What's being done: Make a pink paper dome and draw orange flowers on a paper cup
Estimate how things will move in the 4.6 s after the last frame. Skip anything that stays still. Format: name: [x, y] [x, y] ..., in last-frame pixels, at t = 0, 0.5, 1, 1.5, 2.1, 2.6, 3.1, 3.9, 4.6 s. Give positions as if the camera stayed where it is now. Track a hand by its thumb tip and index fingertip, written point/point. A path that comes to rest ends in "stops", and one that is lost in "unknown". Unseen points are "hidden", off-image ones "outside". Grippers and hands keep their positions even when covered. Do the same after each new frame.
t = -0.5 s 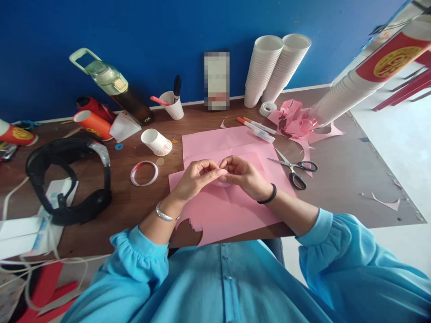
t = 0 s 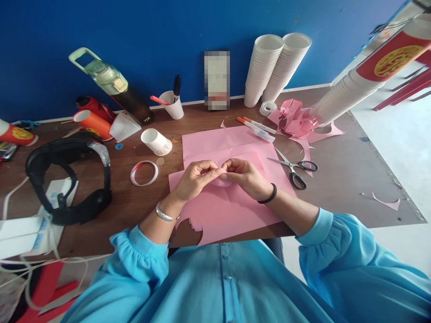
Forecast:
pink paper circle: [222, 179] [220, 180] [220, 176] [220, 175] [220, 178] [220, 178] [220, 175] [218, 165] [219, 167]
left hand: [223, 169]/[217, 181] [223, 167]/[213, 179] [222, 166]/[217, 176] [223, 165]/[219, 172] [222, 167]/[214, 176] [223, 169]/[217, 176] [219, 163]/[215, 174] [221, 169]/[222, 165] [224, 175]/[212, 174]
right hand: [220, 178]/[223, 173] [222, 170]/[224, 176] [222, 169]/[222, 172] [220, 171]/[226, 174] [220, 173]/[225, 177] [220, 174]/[225, 178] [221, 169]/[227, 175] [225, 165]/[228, 171] [227, 166]/[228, 170]

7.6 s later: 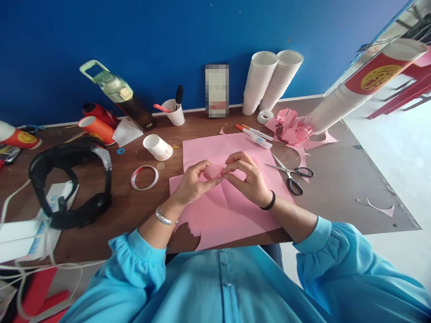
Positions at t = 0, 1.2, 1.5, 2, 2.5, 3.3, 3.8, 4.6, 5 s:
pink paper circle: [214, 171] [194, 178] [200, 178] [199, 181] [199, 181] [199, 181] [199, 181] [199, 181] [196, 172]
white glue stick: [262, 142] [262, 142] [257, 140] [217, 162] [213, 164] [210, 171] [202, 176] [216, 166] [201, 170]
clear glue stick cap: hidden hidden hidden hidden [204, 163] [203, 170] [200, 170] [172, 168] [160, 167]
left hand: [224, 179]/[216, 179] [216, 173]/[208, 173] [215, 175]/[210, 169] [201, 161]/[204, 153] [211, 166]/[211, 158] [201, 157]/[198, 179] [206, 156]/[197, 177] [191, 160]/[192, 151] [204, 169]/[210, 166]
right hand: [224, 174]/[222, 175] [264, 143]/[264, 140] [265, 141]/[262, 138] [233, 153]/[231, 154] [221, 164]/[219, 160] [218, 171]/[216, 163] [215, 173]/[212, 166] [222, 164]/[222, 162] [213, 169]/[210, 167]

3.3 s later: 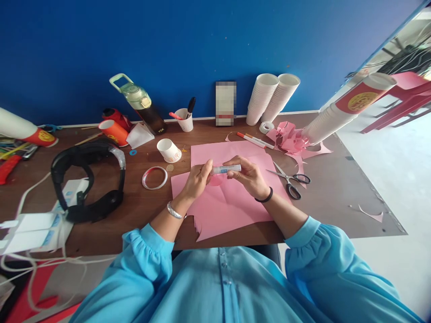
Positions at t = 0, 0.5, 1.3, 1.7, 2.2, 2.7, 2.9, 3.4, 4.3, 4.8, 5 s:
pink paper circle: [218, 179] [218, 179] [218, 179] [207, 172] [210, 176] [214, 173] [211, 172] hidden hidden hidden hidden
white glue stick: [228, 169] [226, 171] [232, 165] [219, 169] [218, 168] [220, 161] [217, 165] [214, 171] [215, 169] stops
clear glue stick cap: [215, 170] [214, 170] [189, 167] [179, 166] stops
left hand: [212, 160]/[207, 180] [216, 159]/[206, 178] [199, 163]/[200, 155] [210, 171]/[215, 169] [211, 172]/[215, 169] [210, 170]/[214, 165] [220, 172]/[218, 161] [221, 174]/[219, 169] stops
right hand: [227, 172]/[224, 166] [224, 174]/[221, 168] [228, 167]/[228, 165] [219, 172]/[216, 170] [220, 171]/[219, 170] [226, 161]/[228, 160] [226, 167]/[226, 164] [229, 162]/[230, 178] [230, 161]/[228, 173] [228, 162]/[231, 172] [229, 163]/[226, 168]

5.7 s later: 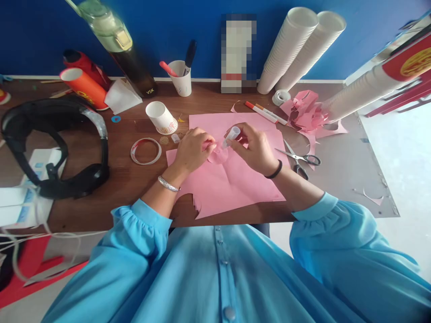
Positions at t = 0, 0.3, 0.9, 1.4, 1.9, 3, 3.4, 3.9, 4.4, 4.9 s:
white glue stick: [232, 135] [224, 141] [222, 143] [229, 137] [223, 140] [226, 139] [224, 140] [237, 133] [222, 142] [248, 126]
right hand: [226, 141]/[229, 137] [220, 146]/[220, 143] [220, 146]/[218, 145] [224, 141]/[225, 139] [221, 145]/[220, 144] [224, 143]/[223, 141] [223, 144]/[222, 143] [235, 136]/[235, 136] [219, 146]/[219, 145] [241, 131]/[242, 128]

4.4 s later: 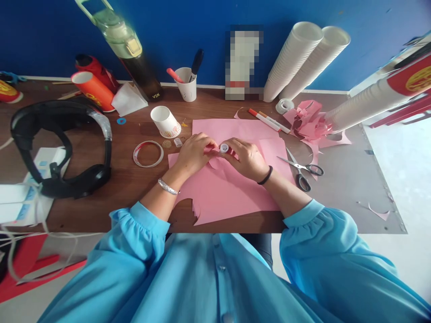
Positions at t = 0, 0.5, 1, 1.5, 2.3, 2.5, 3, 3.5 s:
white glue stick: [224, 148] [251, 132] [238, 136] [225, 148] [217, 138] [221, 144] [224, 140] [289, 137]
left hand: [217, 148]/[214, 149] [214, 150]/[214, 149] [221, 146]/[218, 141] [229, 154]/[227, 147] [221, 141]/[213, 144] [225, 148]/[217, 146] [225, 150]/[221, 136] [205, 144]/[209, 141]
right hand: [221, 152]/[221, 151] [243, 137]/[244, 135] [240, 141]/[239, 135] [238, 140]/[230, 148] [232, 148]/[231, 143] [236, 143]/[225, 146] [237, 142]/[233, 139] [287, 140]/[288, 135]

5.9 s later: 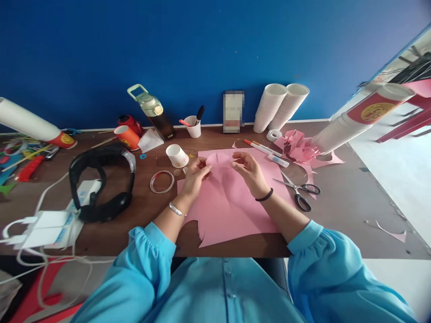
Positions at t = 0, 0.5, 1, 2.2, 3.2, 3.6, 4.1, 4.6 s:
pink paper circle: [218, 162] [222, 176] [222, 180] [224, 180] [222, 185] [219, 180] [224, 176] [223, 181]
left hand: [211, 165]/[208, 165] [216, 171]/[214, 174] [219, 175]/[217, 179] [223, 177]/[220, 180] [226, 175]/[221, 180] [219, 169]/[216, 175] [219, 173]/[218, 176] [223, 179]/[221, 182]
right hand: [230, 162]/[232, 158] [230, 169]/[231, 172] [228, 174]/[232, 177] [230, 177]/[234, 177] [227, 178]/[233, 179] [226, 173]/[227, 171] [230, 169]/[232, 172] [225, 175]/[231, 179]

